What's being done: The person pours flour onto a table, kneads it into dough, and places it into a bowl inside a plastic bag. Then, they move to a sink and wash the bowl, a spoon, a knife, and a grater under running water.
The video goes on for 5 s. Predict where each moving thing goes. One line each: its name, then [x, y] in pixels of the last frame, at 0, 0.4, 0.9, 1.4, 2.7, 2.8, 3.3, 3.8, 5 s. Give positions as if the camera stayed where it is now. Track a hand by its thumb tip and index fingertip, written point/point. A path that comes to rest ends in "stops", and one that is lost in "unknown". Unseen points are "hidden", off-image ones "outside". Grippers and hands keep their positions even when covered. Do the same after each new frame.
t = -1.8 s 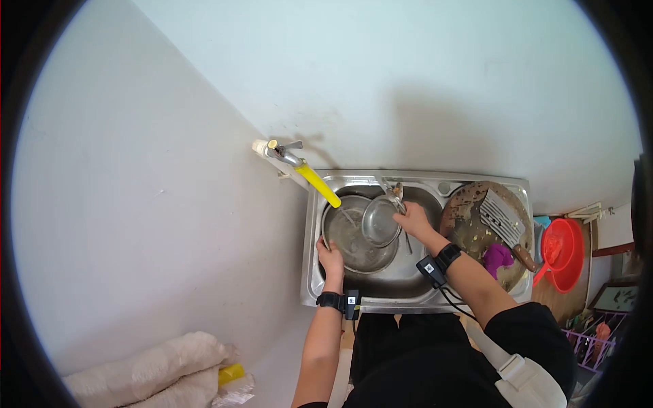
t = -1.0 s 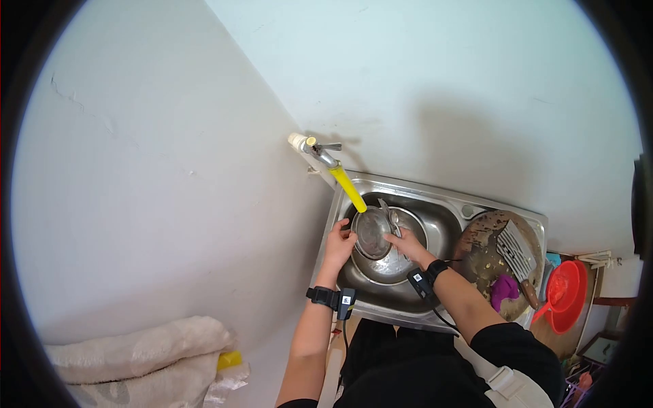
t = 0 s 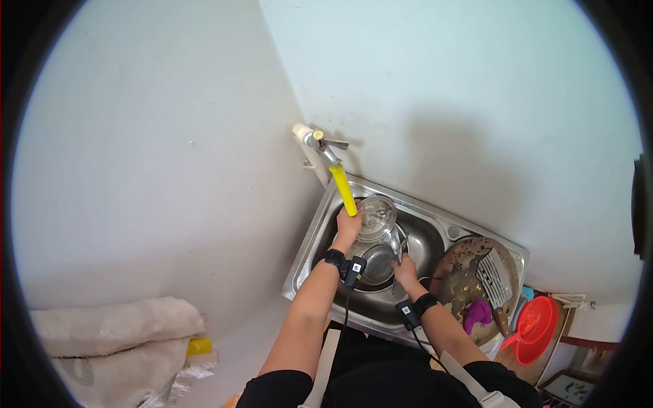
small shiny steel bowl: [374, 218] [359, 230] [338, 221] [342, 218] [388, 217] [377, 222] [359, 216] [383, 213] [360, 227]
small dull steel bowl: [377, 265] [372, 266] [362, 266] stops
small steel knife: [395, 243] hidden hidden hidden [380, 268] stops
left hand: [360, 210]/[359, 203] [345, 227]/[339, 222] [336, 234]/[331, 225] [341, 235]/[333, 223] [374, 208]/[374, 211] [370, 210]/[369, 211] [342, 213]/[347, 214] [369, 208]/[369, 203] [349, 213]/[355, 216]
right hand: [394, 262]/[401, 258] [392, 263]/[397, 256] [337, 218]/[335, 219] [348, 217]/[350, 221] [418, 243]/[416, 243] [414, 248]/[412, 248] [346, 239]/[342, 225] [396, 260]/[394, 249] [375, 241]/[376, 221]

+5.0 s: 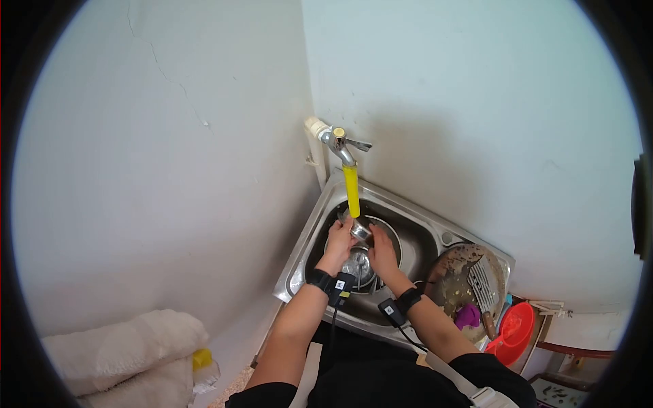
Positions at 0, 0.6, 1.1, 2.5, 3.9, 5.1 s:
small shiny steel bowl: [359, 231] [350, 234] [361, 227] [376, 235] [363, 223] [366, 228]
left hand: [350, 216]/[354, 220] [344, 230]/[350, 233] [360, 211]/[361, 211] [370, 216]/[359, 220] [353, 218]/[351, 209] [353, 222]/[353, 215]
right hand: [374, 245]/[376, 225] [347, 215]/[348, 206] [361, 237]/[363, 214] [386, 244]/[389, 239] [375, 246]/[373, 238] [391, 266]/[393, 257]

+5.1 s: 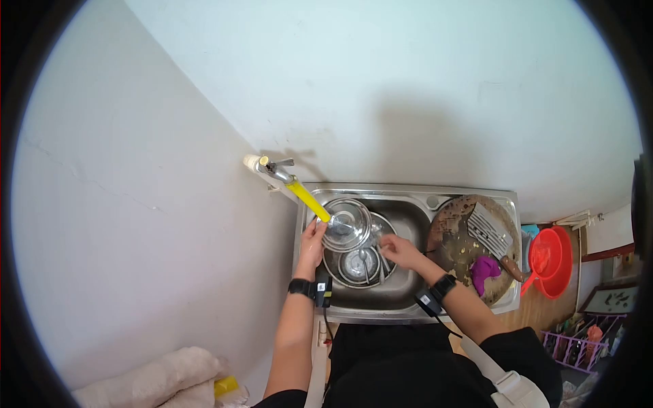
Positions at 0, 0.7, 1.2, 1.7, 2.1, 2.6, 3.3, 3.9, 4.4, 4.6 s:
small shiny steel bowl: [344, 224] [384, 221] [408, 239] [395, 254] [406, 239] [356, 251] [320, 266] [322, 268] [327, 272] [327, 273]
small dull steel bowl: [359, 263] [359, 263] [351, 252] [346, 232] [343, 235] [351, 253] [317, 270] [320, 272] [324, 275] [325, 276]
small steel knife: [383, 261] [383, 261] [383, 261] [383, 261] [383, 261] [375, 248] [368, 236] [374, 243] [376, 247] [381, 244]
steel spoon: [381, 268] [381, 268] [381, 268] [381, 268] [381, 268] [379, 254] [377, 237] hidden hidden hidden
left hand: [328, 224]/[328, 218] [344, 226]/[343, 222] [349, 240]/[345, 235] [332, 228]/[333, 226] [331, 227]/[330, 223] [339, 250]/[342, 250] [299, 267]/[298, 267] [303, 271]/[302, 272] [308, 273]/[306, 273] [309, 277]/[306, 275]
right hand: [381, 250]/[381, 241] [404, 228]/[405, 210] [423, 245]/[428, 231] [405, 255]/[410, 238] [413, 246]/[422, 230] [376, 250]/[377, 249] [378, 253]/[380, 249] [377, 256]/[381, 251] [377, 259]/[379, 259] [378, 256]/[379, 258]

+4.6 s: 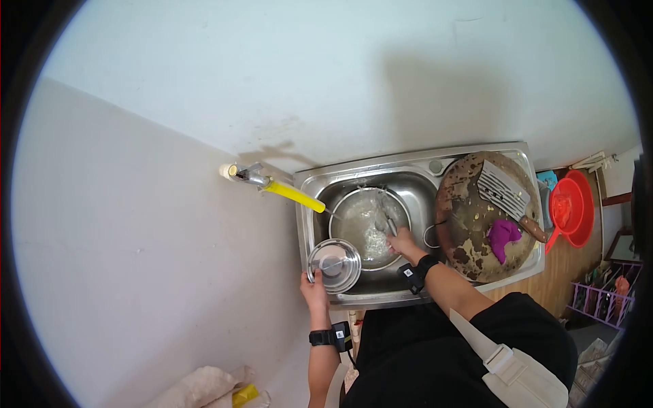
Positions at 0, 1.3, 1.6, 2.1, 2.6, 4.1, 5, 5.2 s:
large steel basin: [369, 228] [369, 228] [371, 229] [371, 227] [369, 227] [374, 206] [385, 216] [366, 228]
small shiny steel bowl: [334, 265] [368, 246] [364, 240] [364, 240] [364, 240] [346, 259] [385, 266] [385, 266]
small dull steel bowl: [334, 267] [368, 248] hidden hidden hidden [346, 261] hidden hidden
small steel knife: [388, 221] [392, 215] [389, 211] [373, 210] [377, 210] [357, 223] [385, 192] [382, 198]
steel spoon: [368, 238] [368, 238] [361, 212] [342, 210] [345, 205] [342, 243] [337, 225] [337, 233]
steel spoon: hidden hidden hidden hidden hidden [366, 225] [380, 204] [375, 200]
left hand: [318, 270]/[315, 269] [355, 238]/[345, 226] [363, 214]/[357, 216] [340, 206]/[338, 211] [342, 200]/[344, 206] [330, 250]/[328, 237] [347, 232]/[341, 230] [339, 225]/[336, 225]
right hand: [388, 234]/[390, 236] [394, 235]/[395, 233] [386, 234]/[385, 230] [372, 234]/[371, 230] [376, 233]/[375, 229] [399, 225]/[400, 220] [406, 221]/[411, 210] [394, 225]/[399, 218]

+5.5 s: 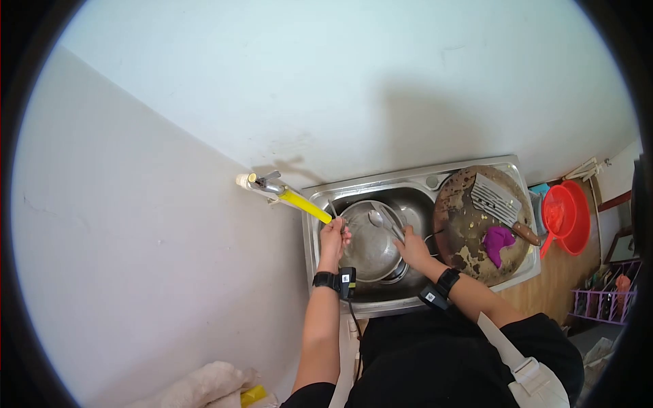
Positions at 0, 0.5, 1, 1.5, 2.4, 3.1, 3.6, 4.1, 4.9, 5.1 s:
small steel knife: [390, 222] [369, 241] [367, 251] stops
steel spoon: [336, 214] [343, 216] [328, 241] [347, 224] [330, 236] [344, 215] [340, 236] [381, 229] stops
steel spoon: [383, 224] [364, 242] hidden hidden hidden hidden hidden hidden [351, 253] [351, 253]
striped cleaver with wooden handle: [499, 205] [499, 205] [499, 205] [499, 205] [499, 205] [499, 205] [499, 205] [499, 205] [498, 201] [433, 221]
left hand: [342, 221]/[343, 221] [341, 226]/[342, 228] [309, 236]/[317, 239] [335, 211]/[342, 215] [326, 229]/[327, 226] [339, 206]/[341, 212] [340, 248]/[341, 245] [341, 211]/[346, 212] [345, 223]/[343, 221] [335, 236]/[337, 233]
right hand: [397, 241]/[404, 234] [380, 254]/[385, 247] [326, 230]/[330, 228] [345, 223]/[347, 230] [322, 219]/[319, 219] [368, 216]/[365, 215] [325, 217]/[324, 222] [410, 212]/[416, 221] [524, 227]/[527, 217] [474, 232]/[474, 221]

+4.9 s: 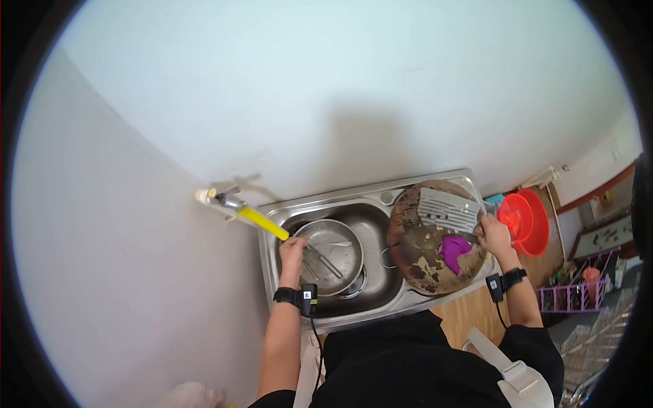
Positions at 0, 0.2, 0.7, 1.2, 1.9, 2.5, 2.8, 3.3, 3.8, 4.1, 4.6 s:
striped cleaver with wooden handle: [452, 212] [389, 233] [280, 244] [307, 237] [309, 233] [309, 224] [310, 242] [311, 247] [317, 242] [319, 235] [282, 245]
left hand: [303, 238]/[301, 237] [293, 251]/[295, 249] [276, 285]/[280, 283] [309, 256]/[301, 244] [308, 234]/[287, 221] [300, 263]/[285, 250] [302, 259]/[300, 248] [302, 238]/[294, 232] [296, 225]/[293, 232] [290, 232]/[287, 238] [296, 252]/[295, 247]
right hand: [479, 234]/[481, 224] [430, 241]/[429, 231] [315, 256]/[314, 247] [327, 259]/[332, 260] [327, 253]/[330, 258] [327, 246]/[330, 249] [340, 257]/[337, 245] [343, 261]/[339, 251] [348, 257]/[346, 248] [348, 254]/[348, 245] [311, 261]/[311, 250]

